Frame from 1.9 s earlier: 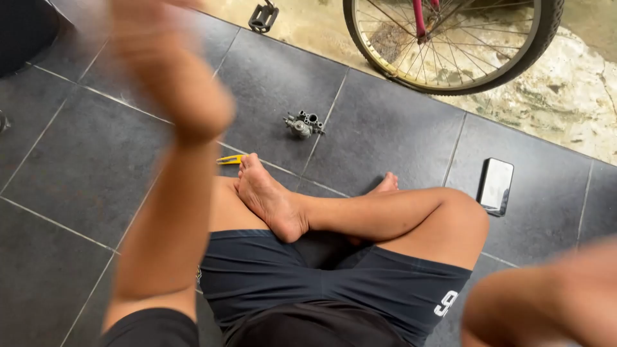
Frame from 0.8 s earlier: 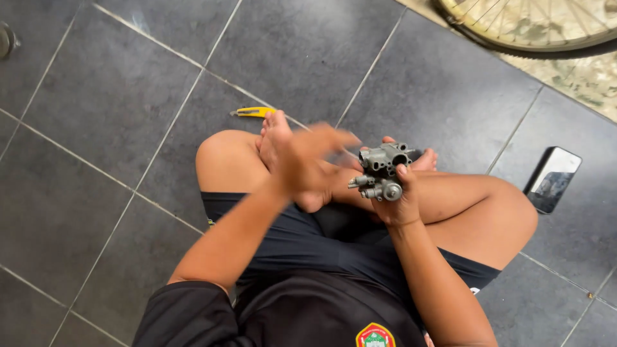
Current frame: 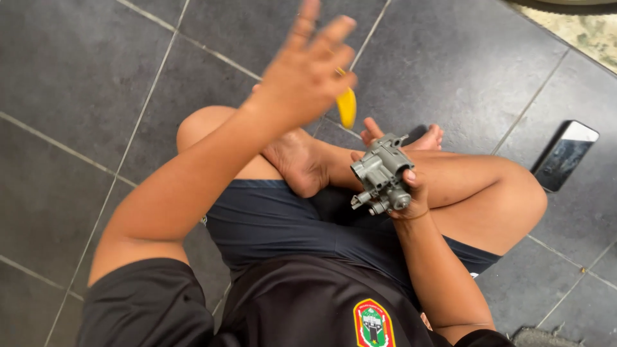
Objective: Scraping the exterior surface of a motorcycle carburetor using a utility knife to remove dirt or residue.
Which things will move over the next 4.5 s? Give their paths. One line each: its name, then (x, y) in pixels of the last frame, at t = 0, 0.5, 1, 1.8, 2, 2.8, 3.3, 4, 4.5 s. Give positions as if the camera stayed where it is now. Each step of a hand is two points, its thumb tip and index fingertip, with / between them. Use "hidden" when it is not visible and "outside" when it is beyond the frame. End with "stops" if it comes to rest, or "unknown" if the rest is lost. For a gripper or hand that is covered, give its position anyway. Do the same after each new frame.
gray metal carburetor: (383, 174) (419, 197) (412, 186) (381, 170) (388, 167) (398, 147) (385, 148) (351, 147) (352, 146)
yellow utility knife: (344, 96) (400, 132) (393, 127) (414, 108) (408, 109) (408, 94) (396, 102) (372, 95) (376, 94)
black smartphone: (565, 156) (565, 156) (565, 156) (565, 156) (565, 156) (580, 157) (581, 154) outside outside
left hand: (339, 78)/(341, 79) (355, 179)/(361, 150) (245, 51)/(221, 37) (381, 167)/(379, 118) (386, 163)/(389, 121) (400, 128)/(406, 113) (390, 131)/(390, 117) (349, 128)/(362, 114) (350, 126)/(363, 112)
right hand: (406, 174)/(371, 125) (444, 189)/(411, 145) (433, 193)/(400, 153) (393, 175)/(391, 138) (392, 186)/(404, 140) (553, 163)/(607, 171) (548, 161)/(604, 163) (585, 173)/outside (583, 175)/outside

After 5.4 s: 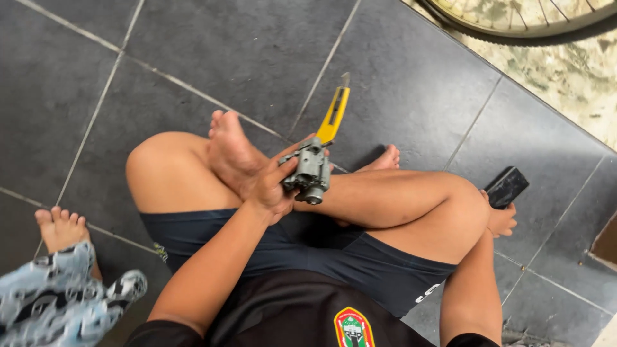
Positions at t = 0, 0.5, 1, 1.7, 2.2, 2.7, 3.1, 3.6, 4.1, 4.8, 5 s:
gray metal carburetor: (308, 172) (310, 179) (303, 165) (307, 158) (308, 154) (321, 166) (311, 185) (278, 203) (287, 199) (289, 198) (282, 198)
yellow utility knife: (335, 113) (341, 123) (396, 146) (342, 181) (335, 177) (365, 171) (371, 179) (320, 199) (320, 192) (319, 196) (324, 205)
left hand: (295, 160)/(314, 135) (305, 166)/(319, 143) (279, 150)/(297, 141) (282, 138)/(310, 144) (288, 134)/(310, 144) (312, 166)/(317, 140) (307, 201)/(312, 146) (266, 200)/(287, 163) (291, 203)/(290, 162) (293, 197)/(290, 161) (268, 193)/(283, 158)
right hand: (483, 191)/(512, 205) (369, 134)/(366, 111) (399, 145)/(404, 129) (336, 177)/(335, 174) (325, 177)/(328, 168) (369, 161)/(363, 157) (365, 180)/(366, 165) (311, 200)/(312, 186) (315, 193)/(318, 183) (312, 195)/(314, 185) (315, 202)/(315, 193)

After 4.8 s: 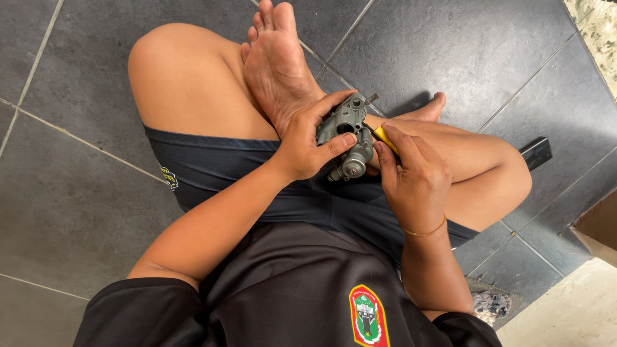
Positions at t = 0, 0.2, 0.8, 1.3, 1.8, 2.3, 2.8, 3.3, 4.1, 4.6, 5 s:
gray metal carburetor: (348, 137) (341, 135) (331, 131) (333, 131) (329, 131) (335, 140) (335, 140) (334, 141) (333, 140) (336, 144) (339, 146)
yellow utility knife: (387, 140) (395, 152) (376, 167) (379, 161) (379, 161) (386, 166) (384, 168) (381, 169) (383, 166) stops
left hand: (356, 136)/(355, 90) (328, 127)/(349, 85) (321, 115)/(338, 84) (315, 115)/(336, 85) (314, 120)/(331, 85) (332, 133)/(343, 93) (333, 131)/(346, 93) (335, 137)/(349, 98) (332, 132)/(347, 96) (342, 130)/(360, 102) (349, 135)/(365, 104)
right hand: (378, 138)/(383, 125) (385, 146)/(384, 136) (365, 160)/(367, 150) (370, 156)/(372, 146) (367, 158)/(369, 148) (373, 163)/(374, 154) (369, 168)/(373, 160) (369, 169)/(370, 160) (371, 164)/(373, 156) (366, 167)/(369, 157) (374, 166)/(373, 157)

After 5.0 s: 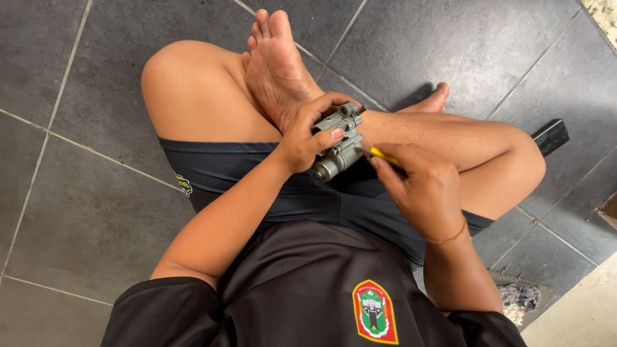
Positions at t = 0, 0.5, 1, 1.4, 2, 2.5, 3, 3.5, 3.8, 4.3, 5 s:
yellow utility knife: (386, 157) (387, 158) (381, 160) (383, 157) (377, 167) (375, 167) (374, 159) (372, 157) (372, 163) (368, 166) (370, 168)
left hand: (347, 129)/(362, 99) (354, 147)/(362, 107) (352, 148)/(361, 108) (352, 146)/(360, 106) (354, 146)/(360, 105) (354, 153)/(346, 108) (356, 154)/(343, 110) (343, 138)/(342, 103) (336, 133)/(341, 102) (335, 133)/(341, 109) (338, 132)/(342, 111)
right hand: (374, 158)/(373, 150) (376, 163)/(381, 158) (376, 165)/(383, 162) (375, 167)/(384, 164) (383, 171)/(381, 162) (384, 174)/(379, 163) (383, 166)/(381, 155) (379, 166)/(377, 151) (377, 176)/(369, 151) (375, 178)/(369, 158) (374, 183)/(369, 151)

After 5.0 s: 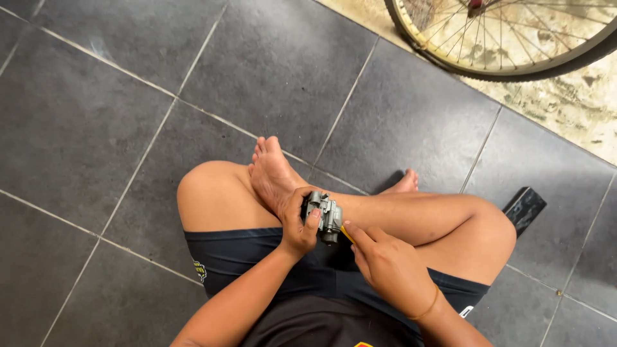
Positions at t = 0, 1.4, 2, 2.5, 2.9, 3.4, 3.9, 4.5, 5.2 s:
gray metal carburetor: (323, 216) (306, 195) (313, 200) stops
yellow utility knife: (348, 234) (345, 210) (351, 220) (349, 228) (350, 239) (350, 240) (349, 235) (347, 232) (355, 216)
left hand: (316, 208)/(319, 193) (299, 185)/(308, 167) (316, 194)/(318, 175) (319, 196)/(321, 177) stops
right hand: (354, 247)/(345, 221) (336, 213)/(333, 195) (348, 221)/(342, 207) (346, 218)/(345, 203) (348, 222)/(347, 209) (346, 224)/(346, 209) (346, 221)/(347, 205) (343, 218)/(346, 203) (349, 217)/(350, 202)

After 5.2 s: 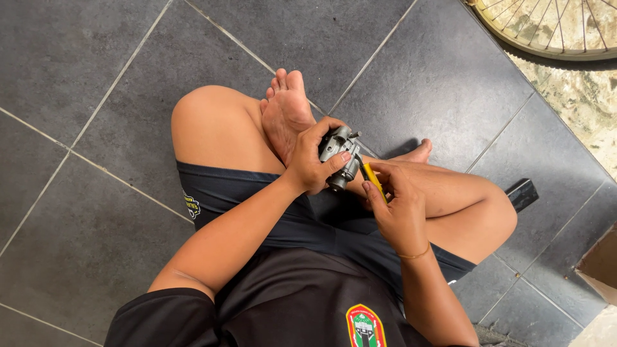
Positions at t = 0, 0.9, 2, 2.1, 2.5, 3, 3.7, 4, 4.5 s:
yellow utility knife: (374, 182) (377, 184) (373, 187) (371, 187) (370, 185) (375, 185) (367, 177) (362, 181) (360, 183)
left hand: (349, 154)/(349, 132) (348, 150)/(350, 134) (343, 140)/(349, 134) (342, 139)/(348, 134) (343, 137)/(348, 132) (346, 145)/(351, 136) stops
right hand: (367, 182)/(372, 166) (368, 187)/(371, 169) (364, 186)/(365, 168) (363, 186)/(365, 169) (361, 184)/(365, 169) (366, 187)/(365, 173) (370, 189)/(370, 177) (370, 189)/(368, 178) (366, 191)/(365, 179)

